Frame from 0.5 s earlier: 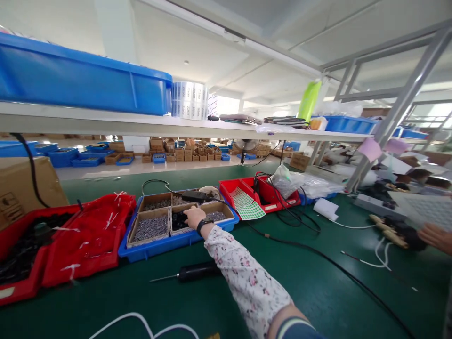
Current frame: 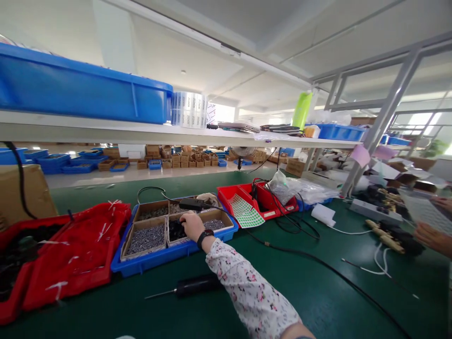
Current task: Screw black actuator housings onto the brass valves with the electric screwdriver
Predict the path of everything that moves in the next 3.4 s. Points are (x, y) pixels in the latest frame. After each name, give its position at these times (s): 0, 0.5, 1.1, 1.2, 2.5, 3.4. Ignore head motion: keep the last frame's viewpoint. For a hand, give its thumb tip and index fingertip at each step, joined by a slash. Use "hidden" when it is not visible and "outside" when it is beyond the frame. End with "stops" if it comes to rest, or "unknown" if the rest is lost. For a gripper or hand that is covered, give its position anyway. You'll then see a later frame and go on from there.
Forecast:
small black plastic caps: hidden hidden (236, 337) (236, 337) (236, 337) (251, 328)
right hand: (179, 221)/(181, 219) outside outside outside outside (255, 338)/(252, 332)

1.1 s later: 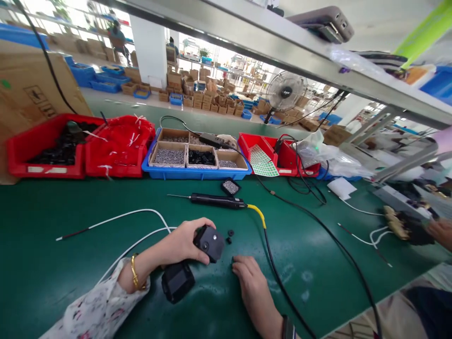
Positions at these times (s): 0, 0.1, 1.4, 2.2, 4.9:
brass valve with black actuator and white cable: (178, 280) (178, 280) hidden (182, 260) (172, 253)
brass valve with black actuator and white cable: (209, 243) (209, 242) (205, 240) (214, 252) (214, 252)
small black plastic caps: (230, 236) (230, 236) (230, 236) (244, 234) (232, 245)
left hand: (209, 266)/(216, 232) (209, 265)/(215, 231) (210, 268)/(218, 237) (184, 281)/(199, 267) (172, 262)/(179, 236)
right hand: (236, 269)/(228, 267) (236, 273)/(227, 268) (211, 277)/(206, 257) (247, 240)/(246, 236) (171, 272)/(177, 259)

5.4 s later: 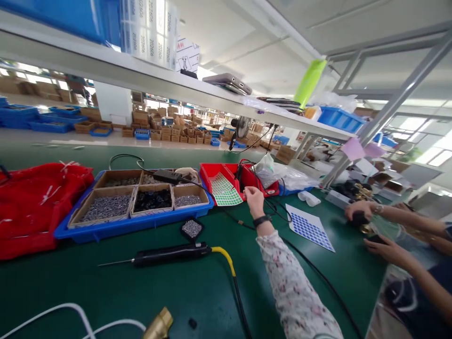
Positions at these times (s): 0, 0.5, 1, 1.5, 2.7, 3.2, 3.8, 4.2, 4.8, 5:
black electric screwdriver with red cord: (240, 175) (261, 172) (288, 168) outside outside outside outside outside hidden outside

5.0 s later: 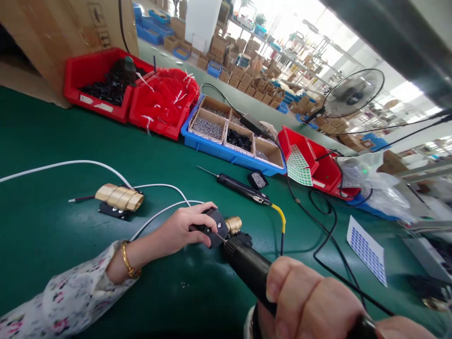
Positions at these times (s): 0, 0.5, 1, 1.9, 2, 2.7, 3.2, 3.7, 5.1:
black electric screwdriver with red cord: (290, 297) (284, 278) (280, 284) outside outside outside outside outside (429, 333)
brass valve with black actuator and white cable: (214, 227) (214, 228) (215, 227) (201, 225) stops
brass valve with black actuator and white cable: (236, 232) (236, 232) (236, 232) (236, 232) (236, 232) (236, 232) (237, 240) (240, 235) (247, 239)
left hand: (211, 240)/(215, 235) (212, 239)/(215, 236) (212, 238)/(215, 235) (182, 256)/(200, 247) (173, 280)/(185, 278) (220, 282)/(223, 288) (244, 273)/(241, 278) (244, 253)/(267, 239) (242, 251)/(251, 257)
right hand: outside (359, 305)/(331, 320) (332, 326)/(312, 323) unknown

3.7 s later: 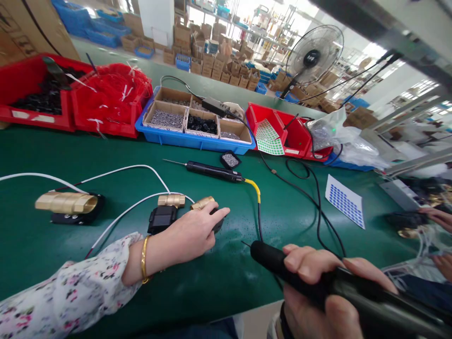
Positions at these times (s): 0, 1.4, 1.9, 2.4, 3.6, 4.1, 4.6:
black electric screwdriver with red cord: (339, 287) (309, 240) (368, 284) (313, 254) hidden (324, 197) hidden
brass valve with black actuator and white cable: (165, 214) (165, 214) (165, 214) (165, 214) (267, 200) (303, 199) (303, 199)
brass valve with black actuator and white cable: (210, 214) (214, 216) (206, 232) (206, 232) (294, 210) (317, 205) (317, 205)
left hand: (209, 228)/(231, 210) (209, 227)/(216, 230) (222, 223)/(228, 213) (228, 135)/(226, 128) (300, 231)/(289, 205) (177, 215)/(177, 220) (155, 271)/(164, 272)
right hand: (340, 300)/(352, 268) (321, 246)/(309, 233) (339, 258)/(343, 249) (290, 233)/(286, 226) unknown

